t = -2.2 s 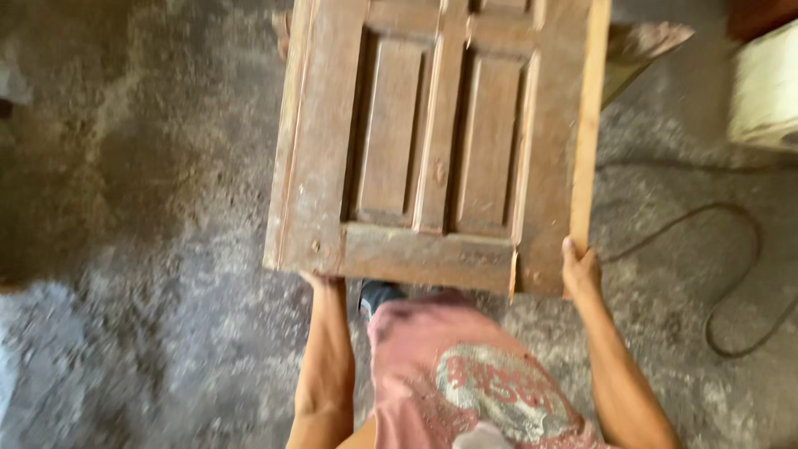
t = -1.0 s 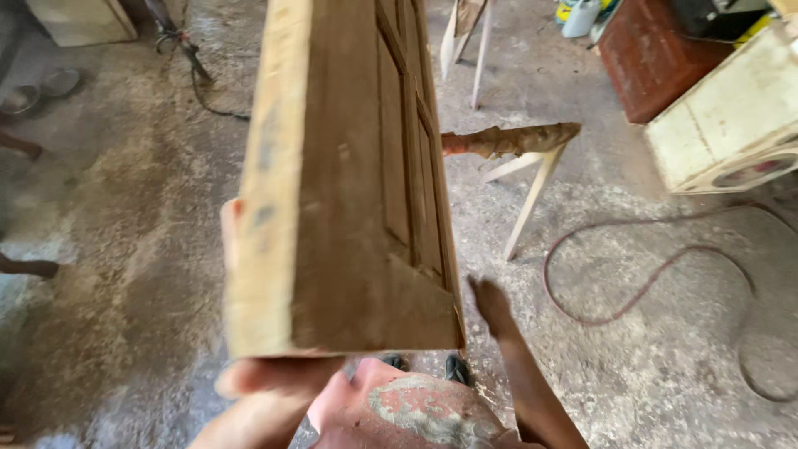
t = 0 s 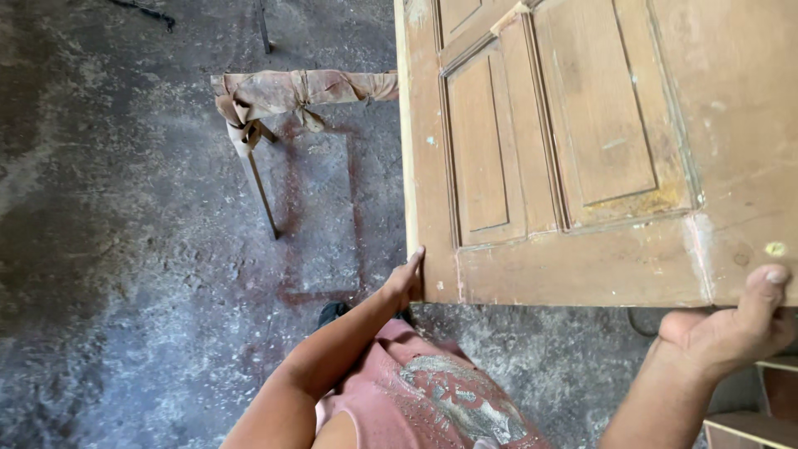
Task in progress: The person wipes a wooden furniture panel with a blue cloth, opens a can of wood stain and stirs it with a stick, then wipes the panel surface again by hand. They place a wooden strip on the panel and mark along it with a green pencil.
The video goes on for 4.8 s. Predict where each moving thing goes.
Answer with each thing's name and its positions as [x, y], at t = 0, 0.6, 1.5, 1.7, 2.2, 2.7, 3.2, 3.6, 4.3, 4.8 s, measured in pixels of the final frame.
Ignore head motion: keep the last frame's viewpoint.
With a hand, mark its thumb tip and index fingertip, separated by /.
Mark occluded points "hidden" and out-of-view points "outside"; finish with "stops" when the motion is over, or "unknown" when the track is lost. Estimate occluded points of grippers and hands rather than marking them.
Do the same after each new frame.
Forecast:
brown paneled wooden door: [580, 137] [553, 116] [436, 123] [354, 181] stops
left hand: [426, 239]/[431, 271] [369, 226]/[369, 247] [323, 233]/[280, 208] [377, 247]/[363, 247] [286, 304]/[289, 321] [246, 326]/[247, 349] outside/[158, 373] [285, 405]/[242, 355] [149, 429]/[147, 431] outside/[132, 444]
right hand: [768, 272]/[771, 253] [648, 242]/[637, 233] [478, 272]/[476, 271] [458, 253]/[466, 234] [385, 228]/[401, 232] [331, 257]/[348, 255] [192, 376]/[162, 308] [308, 361]/[216, 371] [247, 414]/[257, 411] [248, 380]/[268, 371]

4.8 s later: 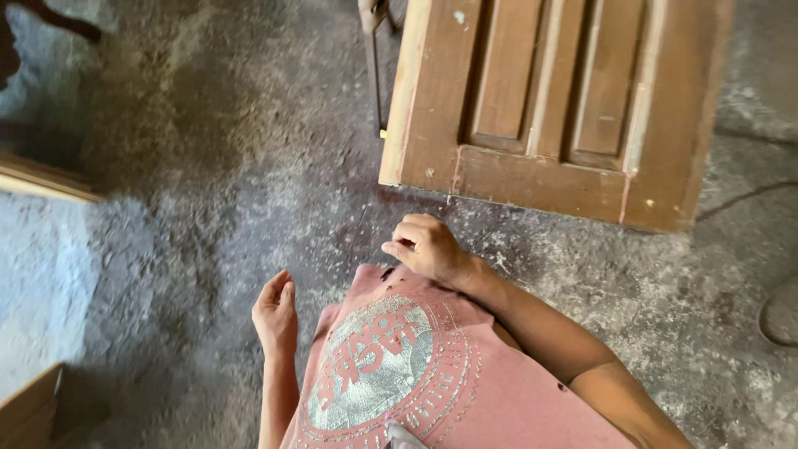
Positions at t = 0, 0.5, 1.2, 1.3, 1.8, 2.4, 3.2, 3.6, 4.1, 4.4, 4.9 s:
left hand: [290, 284]/[285, 273] [316, 257]/[307, 244] [109, 313]/[120, 330] [94, 320]/[106, 334] outside outside outside outside outside outside outside
right hand: [386, 248]/[402, 245] [387, 238]/[393, 236] [173, 253]/[190, 247] [140, 253]/[149, 246] outside outside outside outside outside outside outside

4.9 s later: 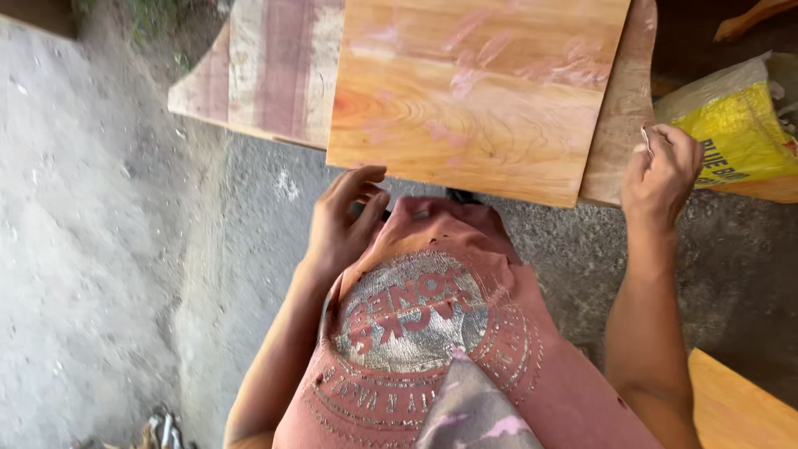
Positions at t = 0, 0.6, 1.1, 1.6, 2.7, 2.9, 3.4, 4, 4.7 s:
small piece of sandpaper: [647, 140] [453, 163] [415, 158] hidden [402, 180] [484, 187] [410, 163] hidden hidden
left hand: [384, 194]/[382, 166] [332, 155]/[342, 115] [412, 116]/[424, 82] [404, 119]/[413, 93] [403, 133]/[411, 102] [402, 131]/[410, 98] stops
right hand: [642, 149]/[643, 131] [448, 178]/[460, 158] [423, 182]/[430, 163] [480, 192]/[492, 173] [406, 194]/[406, 184] [469, 187]/[483, 169] [418, 178]/[427, 159] [448, 188]/[458, 168] [430, 190]/[439, 171]

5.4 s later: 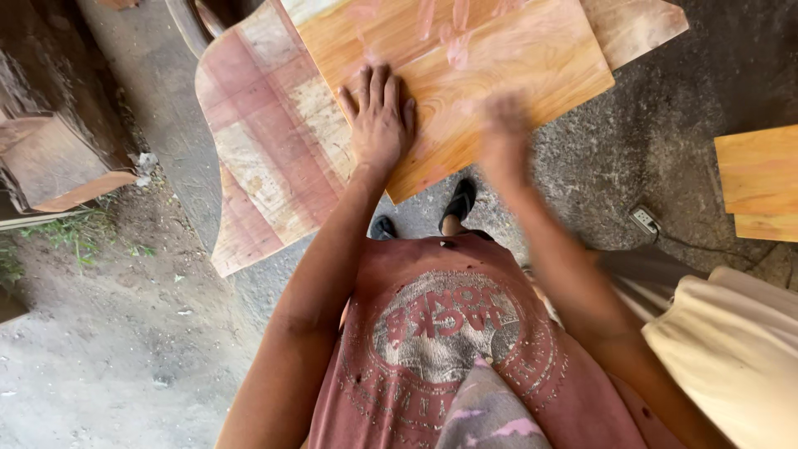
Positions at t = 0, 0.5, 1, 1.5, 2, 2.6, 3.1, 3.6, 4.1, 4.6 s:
small piece of sandpaper: hidden [496, 129] [485, 126] [474, 123] [585, 31] [571, 13] [594, 45] [616, 76] [596, 76] [692, 50]
left hand: [413, 95]/[396, 68] [414, 99]/[397, 72] [413, 95]/[395, 67] [418, 92]/[399, 62] [414, 95]/[396, 66] [415, 94]/[398, 67] [416, 97]/[398, 69] [417, 99]/[398, 71] [419, 91]/[401, 64] [438, 96]/[394, 58]
right hand: [489, 119]/[483, 90] [495, 150]/[484, 137] [516, 128]/[515, 107] [474, 132]/[467, 110] [555, 52]/[558, 33] [535, 31]/[537, 1] [538, 83]/[532, 55] [575, 95]/[578, 66] [564, 98]/[570, 63] [692, 50]/[687, 45]

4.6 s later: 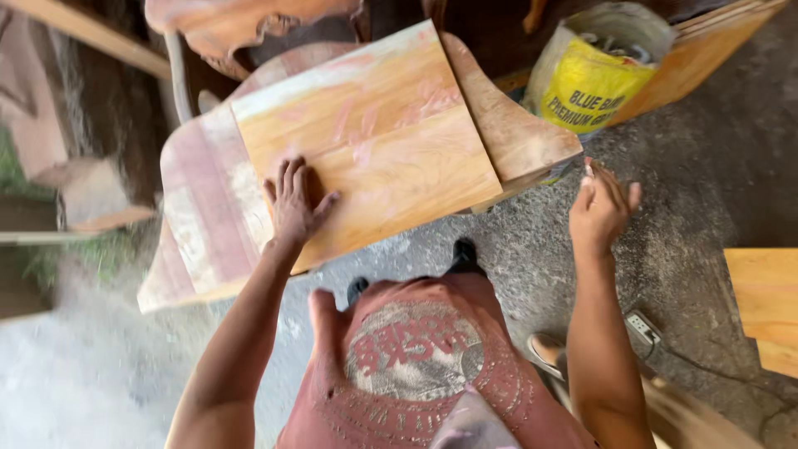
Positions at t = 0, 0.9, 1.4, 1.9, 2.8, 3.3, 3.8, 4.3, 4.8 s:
rectangular light wooden panel: [368, 147] [368, 147] [369, 149] [346, 127] [378, 65] [320, 142] [332, 146] stops
small piece of sandpaper: [587, 172] [406, 182] [359, 207] [266, 125] [190, 199] [338, 179] [374, 223] [331, 119] [339, 126]
left hand: [343, 186]/[309, 153] [398, 201]/[393, 201] [364, 230]/[360, 222] [275, 151]/[258, 142] [219, 208]/[206, 222] [322, 208]/[312, 212] [371, 243]/[365, 235] [369, 141]/[327, 111] [381, 156]/[342, 133]
right hand: [588, 172]/[582, 168] [469, 222]/[467, 186] [494, 195]/[477, 164] [483, 120]/[500, 83] [517, 54]/[549, 26] [457, 148]/[470, 124] [461, 203]/[453, 169] outside unknown

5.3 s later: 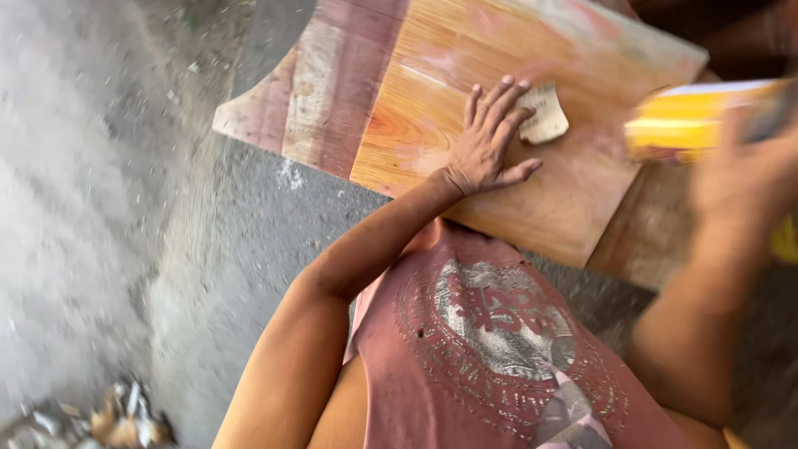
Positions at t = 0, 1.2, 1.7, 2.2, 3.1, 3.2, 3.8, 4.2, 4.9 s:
yellow can of wood stain: hidden [545, 187] [555, 195] [569, 200] [580, 230] [578, 230] [553, 209] [528, 184] [517, 166]
round metal can lid: hidden [565, 209] [564, 222] [435, 154] [441, 158] stops
thin metal stirring stick: hidden [611, 287] [606, 239] [639, 302] [645, 279] [644, 279] [584, 303] [549, 279] [525, 260]
left hand: [538, 165]/[531, 112] [536, 218]/[582, 172] [539, 223]/[579, 183] [484, 204]/[500, 145] [563, 261]/[630, 223] [560, 262]/[630, 226] [541, 244]/[572, 181] [519, 222]/[539, 164] [510, 213]/[521, 172]

